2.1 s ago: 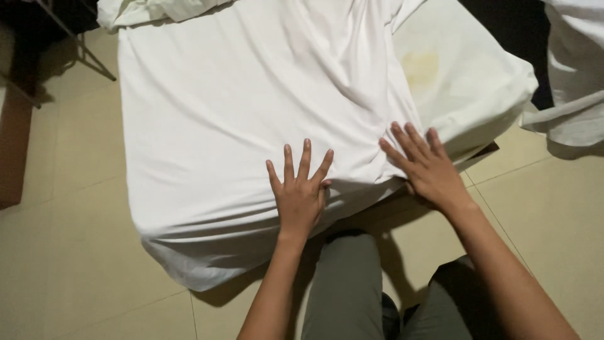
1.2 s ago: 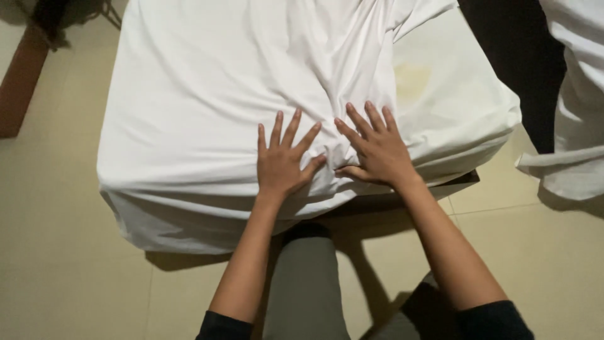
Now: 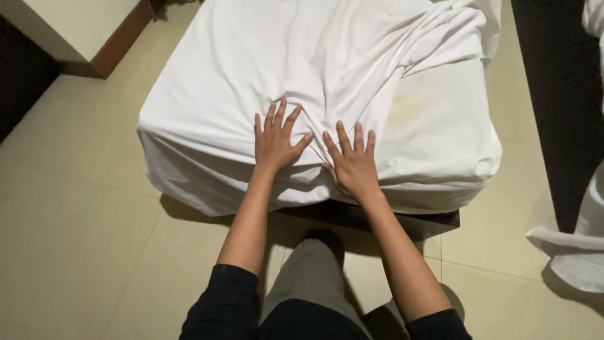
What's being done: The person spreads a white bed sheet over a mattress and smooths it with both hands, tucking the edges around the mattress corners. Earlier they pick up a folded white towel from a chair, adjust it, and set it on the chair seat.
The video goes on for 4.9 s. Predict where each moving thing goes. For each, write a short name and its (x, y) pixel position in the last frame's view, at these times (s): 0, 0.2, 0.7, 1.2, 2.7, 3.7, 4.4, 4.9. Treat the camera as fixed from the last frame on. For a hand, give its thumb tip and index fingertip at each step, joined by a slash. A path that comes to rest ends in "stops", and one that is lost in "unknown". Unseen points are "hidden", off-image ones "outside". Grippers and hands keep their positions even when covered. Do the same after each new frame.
white bed sheet: (297, 85) (298, 84) (303, 85) (290, 89) (263, 73) (258, 74) (270, 66) (273, 66)
left hand: (312, 137)/(299, 106) (311, 136)/(299, 105) (314, 141)/(305, 109) (314, 172)/(311, 126) (297, 123)/(293, 93) (291, 124)/(287, 94) (296, 117)/(293, 90) (295, 119)/(292, 92)
right hand: (322, 163)/(325, 131) (324, 168)/(324, 138) (325, 172)/(329, 141) (331, 169)/(329, 140) (309, 141)/(322, 111) (305, 151)/(319, 115) (366, 125)/(354, 90) (367, 133)/(344, 96)

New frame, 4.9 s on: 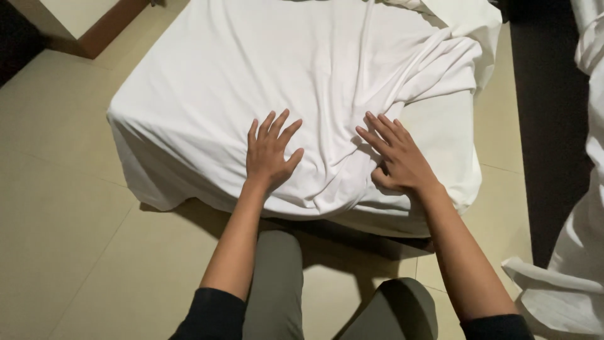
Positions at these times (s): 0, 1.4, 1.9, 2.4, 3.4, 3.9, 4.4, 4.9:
white bed sheet: (281, 93) (289, 105) (279, 103) (283, 104) (273, 87) (258, 95) (261, 100) (261, 99)
left hand: (301, 151)/(300, 121) (314, 163)/(324, 143) (338, 182)/(332, 146) (334, 159)/(337, 139) (327, 162)/(322, 131) (336, 172)/(337, 145) (333, 176)/(339, 155) (341, 188)/(360, 153)
right hand: (379, 173)/(357, 132) (398, 206)/(379, 178) (409, 205)/(390, 155) (385, 144)/(375, 113) (399, 176)/(376, 139) (375, 187)/(379, 142) (373, 195)/(380, 144) (388, 172)/(377, 140)

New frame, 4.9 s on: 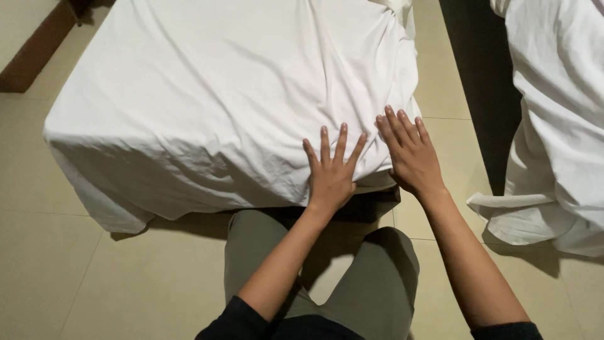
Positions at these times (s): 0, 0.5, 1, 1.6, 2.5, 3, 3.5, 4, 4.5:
white bed sheet: (245, 93) (236, 98) (234, 105) (211, 100) (209, 82) (210, 82) (214, 79) (219, 86) (234, 86)
left hand: (349, 174)/(365, 134) (355, 183)/(371, 151) (354, 186)/(372, 155) (354, 199)/(359, 156) (310, 159)/(298, 112) (314, 157)/(303, 113) (309, 157)/(300, 112) (303, 152)/(309, 128) (306, 147)/(301, 120)
right hand: (396, 149)/(381, 117) (407, 175)/(382, 147) (402, 189)/(383, 151) (404, 189)/(385, 146) (311, 164)/(313, 118) (312, 156)/(317, 118) (307, 158)/(316, 122) (318, 172)/(317, 131) (324, 187)/(322, 147)

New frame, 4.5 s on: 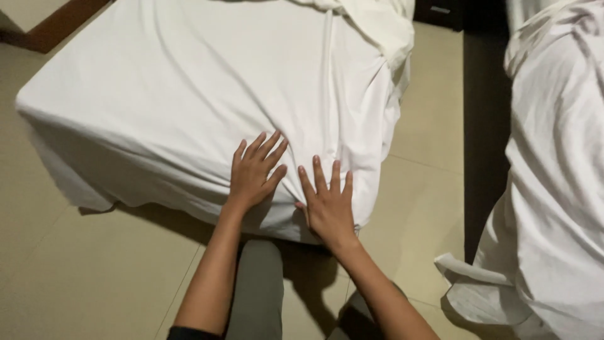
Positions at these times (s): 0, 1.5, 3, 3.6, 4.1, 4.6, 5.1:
white bed sheet: (231, 99) (223, 101) (255, 84) (265, 85) (272, 92) (274, 101) (269, 99)
left hand: (286, 166)/(288, 141) (334, 223)/(331, 174) (334, 139)/(327, 97) (307, 131)/(315, 97) (335, 185)/(358, 157) (316, 169)/(329, 131) (316, 171)/(327, 136)
right hand: (294, 206)/(299, 169) (351, 213)/(352, 176) (333, 155)/(347, 110) (354, 150)/(352, 108) (387, 201)/(388, 162) (339, 196)/(347, 146) (333, 188)/(344, 149)

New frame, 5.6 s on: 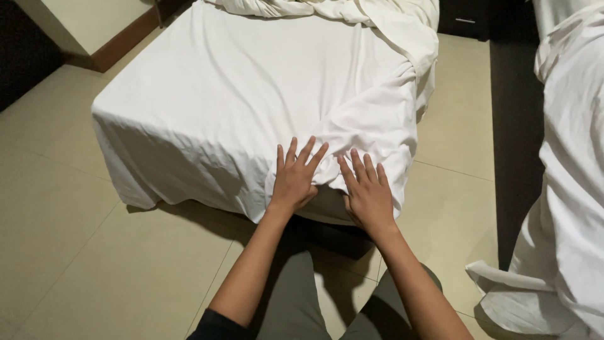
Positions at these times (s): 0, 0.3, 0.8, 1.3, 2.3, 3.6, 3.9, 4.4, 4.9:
white bed sheet: (264, 109) (262, 111) (251, 123) (254, 123) (246, 117) (237, 118) (231, 116) (238, 120) (238, 122)
left hand: (309, 185)/(326, 143) (325, 218)/(345, 177) (354, 262)/(358, 215) (321, 197)/(324, 171) (329, 199)/(331, 173) (325, 208)/(322, 169) (312, 160)/(318, 142) stops
right hand: (343, 196)/(342, 156) (377, 217)/(361, 180) (363, 259)/(367, 206) (328, 227)/(328, 182) (354, 216)/(368, 182) (326, 195)/(323, 168) (329, 155)/(325, 135) (332, 155)/(330, 132) (334, 203)/(347, 170)

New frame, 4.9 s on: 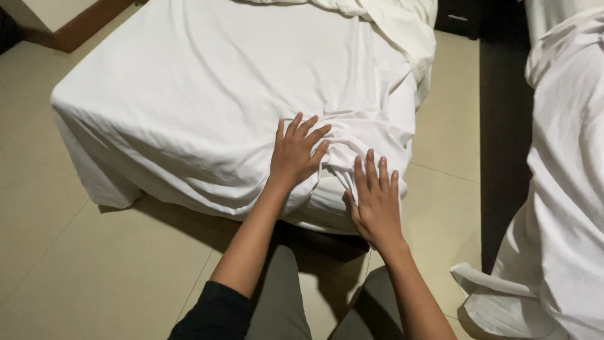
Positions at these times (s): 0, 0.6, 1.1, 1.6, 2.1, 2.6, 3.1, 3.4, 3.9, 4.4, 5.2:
white bed sheet: (245, 99) (242, 106) (226, 109) (233, 117) (229, 114) (203, 118) (217, 102) (220, 102) (223, 91) (227, 87) (236, 64)
left hand: (327, 144)/(328, 127) (334, 192)/(337, 154) (318, 189)/(335, 155) (310, 224)/(334, 187) (312, 264)/(331, 231) (293, 202)/(291, 164) (297, 188)/(310, 165) (291, 172)/(292, 143) (289, 143)/(283, 112) (284, 148)/(280, 115) (295, 137)/(291, 107)
right hand: (345, 194)/(363, 160) (359, 202)/(363, 167) (379, 211)/(380, 172) (326, 229)/(349, 188) (348, 264)/(338, 229) (307, 218)/(329, 174) (311, 192)/(313, 160) (317, 189)/(324, 157) (305, 152)/(312, 124) (314, 162)/(312, 128) (313, 153)/(323, 130)

